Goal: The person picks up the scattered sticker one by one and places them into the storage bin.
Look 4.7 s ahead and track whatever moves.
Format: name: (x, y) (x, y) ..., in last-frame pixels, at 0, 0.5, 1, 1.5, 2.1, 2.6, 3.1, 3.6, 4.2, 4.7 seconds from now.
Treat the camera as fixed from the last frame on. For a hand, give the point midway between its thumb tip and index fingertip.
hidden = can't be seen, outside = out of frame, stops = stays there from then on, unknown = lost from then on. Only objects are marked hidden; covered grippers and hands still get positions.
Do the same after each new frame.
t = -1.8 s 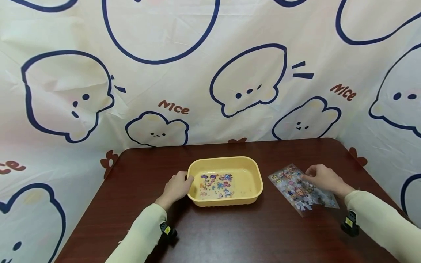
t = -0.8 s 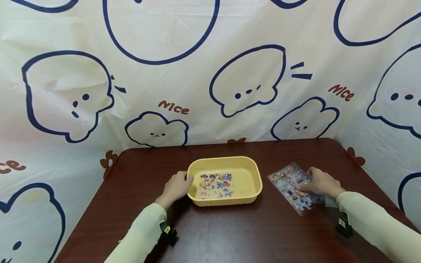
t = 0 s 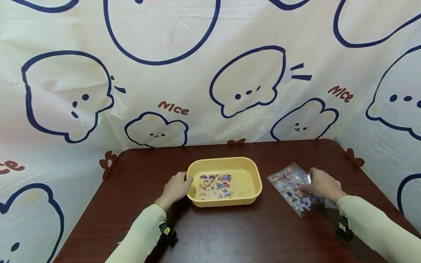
clear sheet of colorful character stickers: (290, 180) (293, 178) (294, 175) (292, 169) (289, 161) (282, 158) (270, 159) (259, 162) (248, 169) (238, 174)
right hand: (301, 184) (305, 182) (304, 179) (303, 172) (299, 166) (292, 161) (279, 163) (268, 165) (257, 171) (247, 174)

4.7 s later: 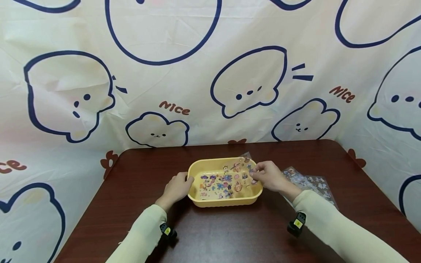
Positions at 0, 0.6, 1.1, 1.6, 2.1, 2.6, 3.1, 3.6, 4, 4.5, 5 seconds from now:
clear sheet of colorful character stickers: (239, 175) (233, 178) (228, 181) (224, 184) (220, 186) (216, 186) stops
right hand: (247, 174) (239, 176) (234, 178) (234, 183) (233, 187) (233, 182) (237, 177) (246, 174) (252, 174) (264, 175) (274, 176)

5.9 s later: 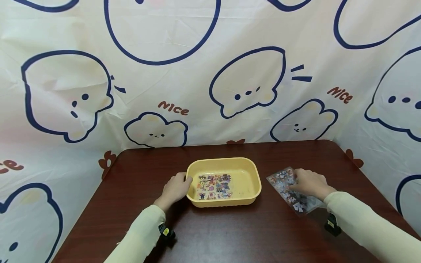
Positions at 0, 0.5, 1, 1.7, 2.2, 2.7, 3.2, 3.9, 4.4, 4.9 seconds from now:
clear sheet of white stickers: (291, 191) (291, 191) (292, 190) (293, 189) (293, 189) (290, 188) (286, 186) (289, 176) (287, 171) (283, 168)
right hand: (287, 184) (292, 185) (295, 184) (300, 185) (301, 181) (298, 181) (292, 177) (295, 168) (295, 164) (291, 162)

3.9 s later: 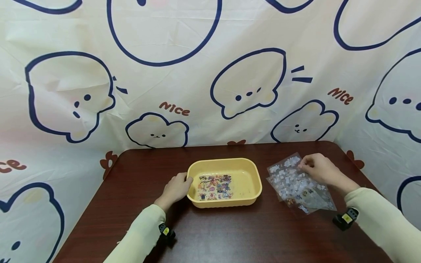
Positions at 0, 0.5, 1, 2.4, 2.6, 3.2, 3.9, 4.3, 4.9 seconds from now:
clear sheet of white stickers: (289, 176) (287, 171) (284, 169) (259, 166) (257, 168) (244, 175) (236, 182) (235, 184) (233, 185)
right hand: (296, 169) (296, 165) (292, 162) (265, 162) (262, 163) (251, 170) (240, 175) (237, 176) (236, 172)

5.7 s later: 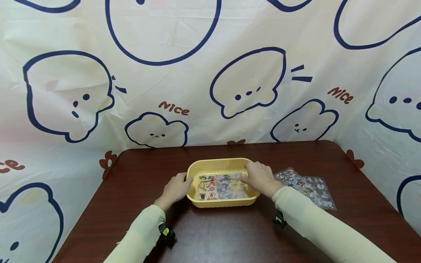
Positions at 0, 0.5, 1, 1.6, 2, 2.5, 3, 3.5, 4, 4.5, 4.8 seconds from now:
right hand: (238, 177) (236, 173) (237, 172) (241, 174) (245, 173) (251, 173) (259, 171) (266, 173) (270, 175) (274, 177) (275, 177)

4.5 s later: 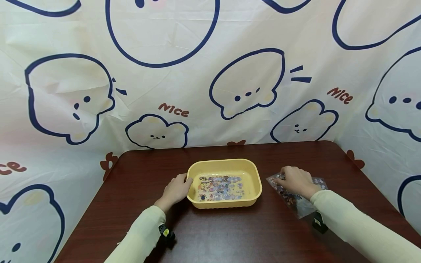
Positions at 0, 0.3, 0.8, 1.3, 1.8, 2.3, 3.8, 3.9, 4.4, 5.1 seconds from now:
right hand: (274, 177) (275, 178) (282, 180) (285, 179) (288, 180) (288, 181) stops

